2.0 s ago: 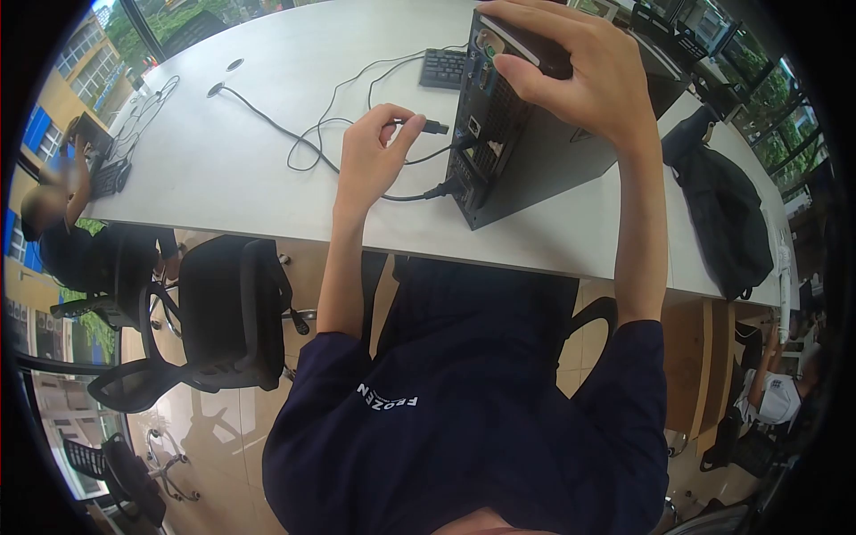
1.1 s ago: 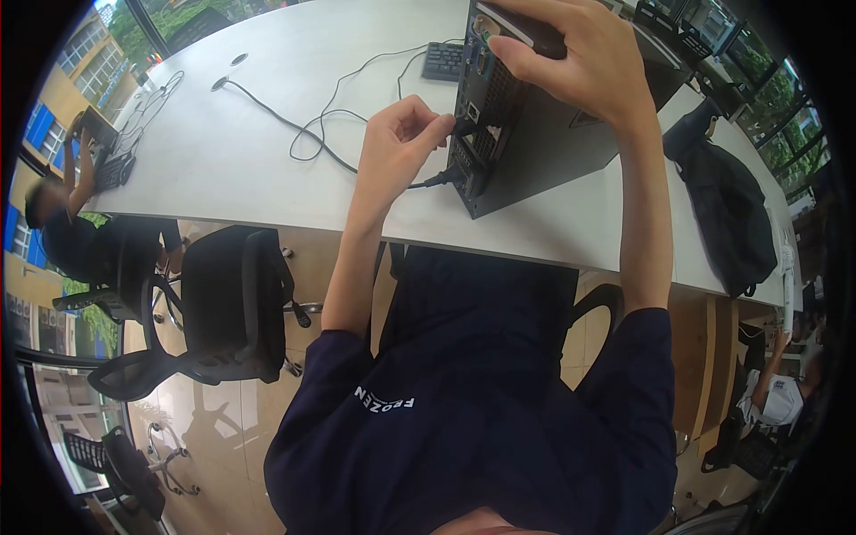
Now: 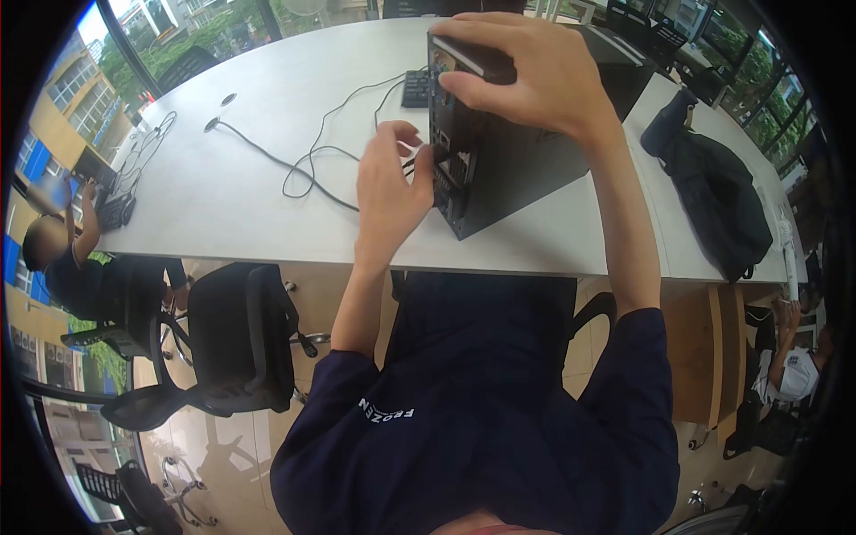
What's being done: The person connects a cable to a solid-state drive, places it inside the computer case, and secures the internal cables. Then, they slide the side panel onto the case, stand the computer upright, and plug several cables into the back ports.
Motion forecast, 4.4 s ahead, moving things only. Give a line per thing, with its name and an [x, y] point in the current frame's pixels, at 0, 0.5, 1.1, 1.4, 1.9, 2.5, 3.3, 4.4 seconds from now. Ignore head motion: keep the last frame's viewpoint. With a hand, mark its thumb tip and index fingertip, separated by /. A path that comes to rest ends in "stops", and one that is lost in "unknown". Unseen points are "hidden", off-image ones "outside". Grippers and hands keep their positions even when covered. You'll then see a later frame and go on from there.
black desktop computer tower: [522, 144] [567, 115] [557, 123] [558, 129] [553, 120] [552, 119] [558, 125] [529, 115]
left hand: [429, 146]/[416, 136] [511, 97]/[508, 56] [526, 91]/[528, 65] [521, 99]/[528, 68] [520, 104]/[530, 72] [519, 105]/[529, 70] [523, 102]/[527, 68] [512, 342]/[673, 292]
right hand: [452, 83]/[452, 30] [649, 38]/[633, 25] [648, 53]/[613, 31] stops

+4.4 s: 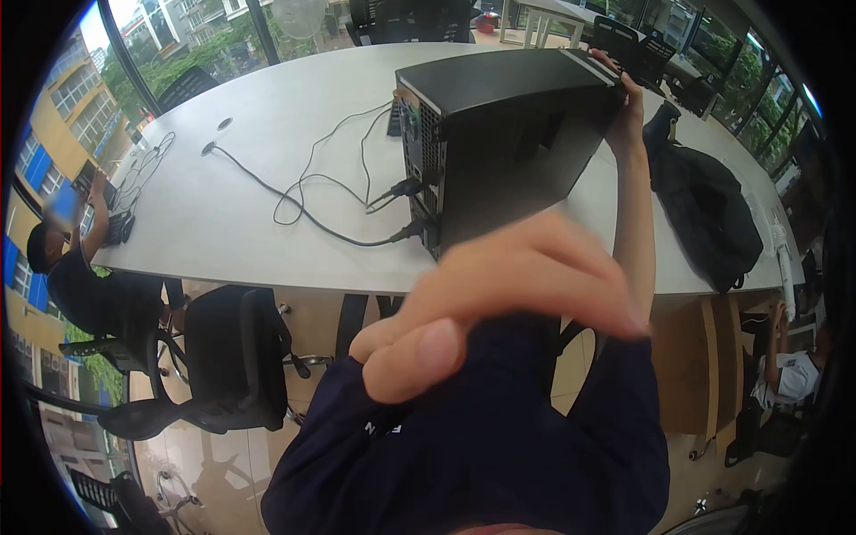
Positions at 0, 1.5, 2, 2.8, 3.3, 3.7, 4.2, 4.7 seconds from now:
black desktop computer tower: [502, 144] [492, 155] [495, 151] [511, 149] [534, 186] [541, 188] [534, 178] [535, 174]
left hand: [412, 368]/[601, 323] [494, 530]/[631, 530] [578, 449]/[674, 353] [543, 144]/[554, 107] [533, 150]/[532, 106] [522, 148]/[523, 103] [531, 149]/[519, 102] [522, 145]/[519, 103]
right hand: [624, 74]/[591, 53] [630, 69]/[596, 52] [628, 71]/[595, 55] [633, 80]/[600, 57] [658, 114]/[634, 87] [659, 120]/[636, 92] stops

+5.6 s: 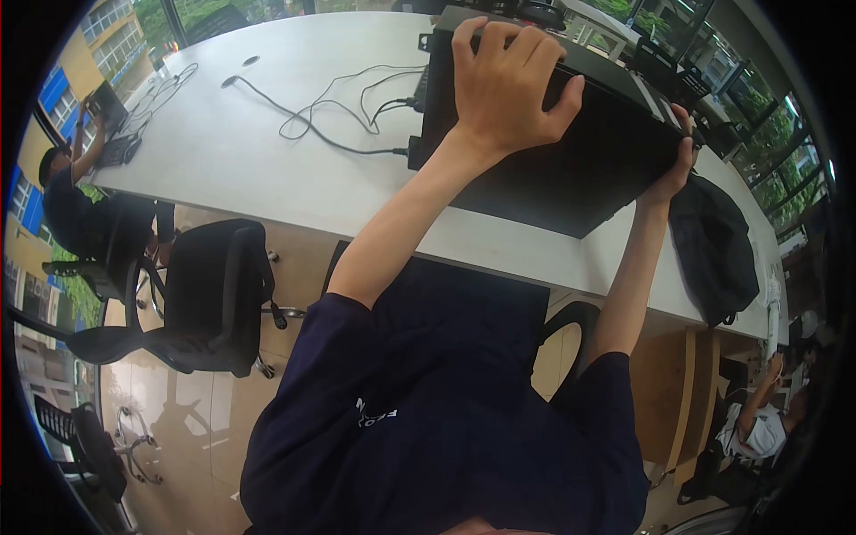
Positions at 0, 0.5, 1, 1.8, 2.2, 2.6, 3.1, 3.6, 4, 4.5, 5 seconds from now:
black desktop computer tower: [548, 134] [523, 138] [510, 122] [468, 105] [459, 100] [453, 102] [414, 91] [369, 83] [366, 96] [361, 83] [370, 74]
left hand: [571, 79]/[554, 58] [506, 42]/[506, 32] [445, 19]/[460, 16] [522, 114]/[533, 63] [516, 114]/[530, 62] [477, 110]/[490, 53] [417, 73]/[426, 37] [396, 51]/[392, 25] [384, 48]/[361, 27] [365, 29]/[342, 13] [375, 14]/outside
right hand: [689, 138]/[671, 103] [679, 152]/[666, 115] [639, 139]/[634, 100] [544, 107]/[563, 63] [540, 97]/[562, 47] [503, 93]/[506, 48] [395, 79]/[444, 31] [341, 116]/[398, 53] [362, 197]/[395, 140] [360, 222]/[369, 181] [356, 238]/[354, 227]

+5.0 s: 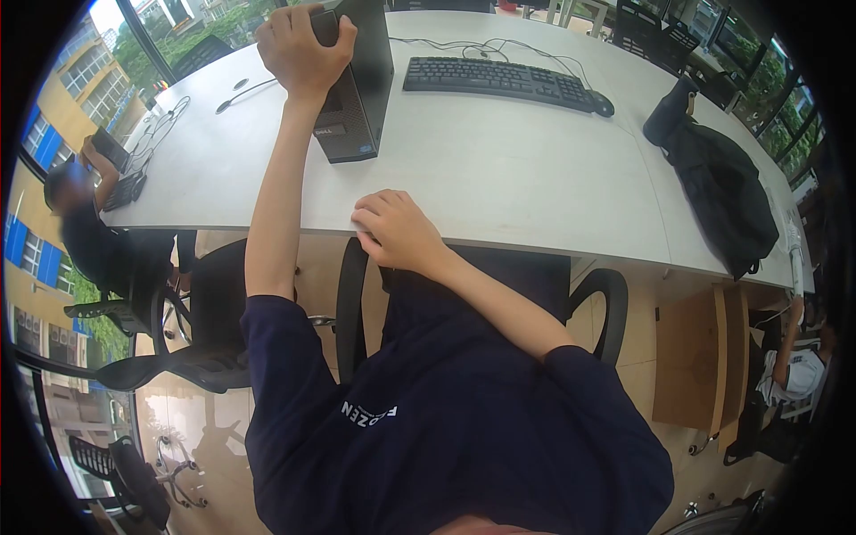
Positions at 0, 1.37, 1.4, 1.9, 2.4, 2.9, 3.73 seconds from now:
black desktop computer tower: [352, 74] [354, 53] [355, 51] [353, 52] [357, 56] [357, 53] [357, 62]
left hand: [344, 17]/[320, 6] outside outside outside [350, 7]/outside stops
right hand: [365, 233]/[361, 222] [420, 226]/[418, 211] stops

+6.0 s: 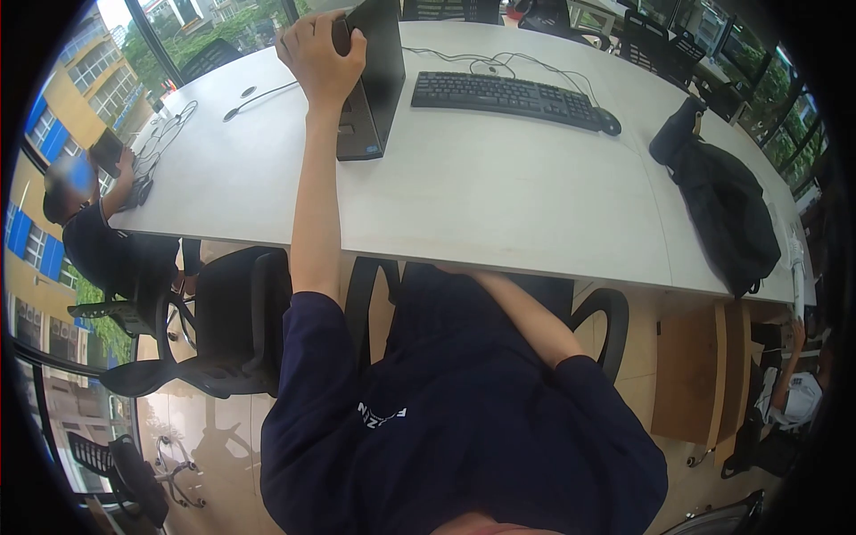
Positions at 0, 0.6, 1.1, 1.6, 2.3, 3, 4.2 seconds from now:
black desktop computer tower: [368, 78] [367, 69] [373, 72] [372, 72] [369, 74] [369, 72] [350, 72]
left hand: [357, 31]/[344, 15] [356, 33]/[344, 14] [358, 33]/[344, 13] [356, 33]/[343, 13] [356, 34]/[344, 14] [356, 33]/[343, 15] [507, 288]/[498, 289]

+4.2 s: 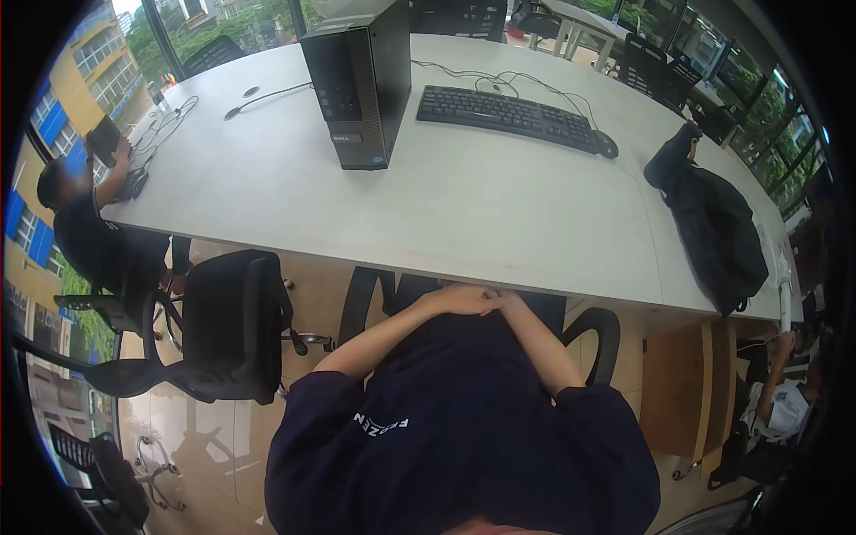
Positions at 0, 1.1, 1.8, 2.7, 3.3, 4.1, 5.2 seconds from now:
left hand: [503, 304]/[494, 305] [514, 303]/[506, 304] [507, 304]/[501, 302] [510, 305]/[505, 303] [511, 305]/[506, 303] [499, 310]/[500, 300] [495, 291]/[496, 287]
right hand: [432, 288]/[430, 289] [441, 284]/[439, 284] [439, 287]/[437, 286] [441, 285]/[439, 284] [442, 282]/[439, 281] [417, 352]/[389, 324] [315, 57]/[323, 29]

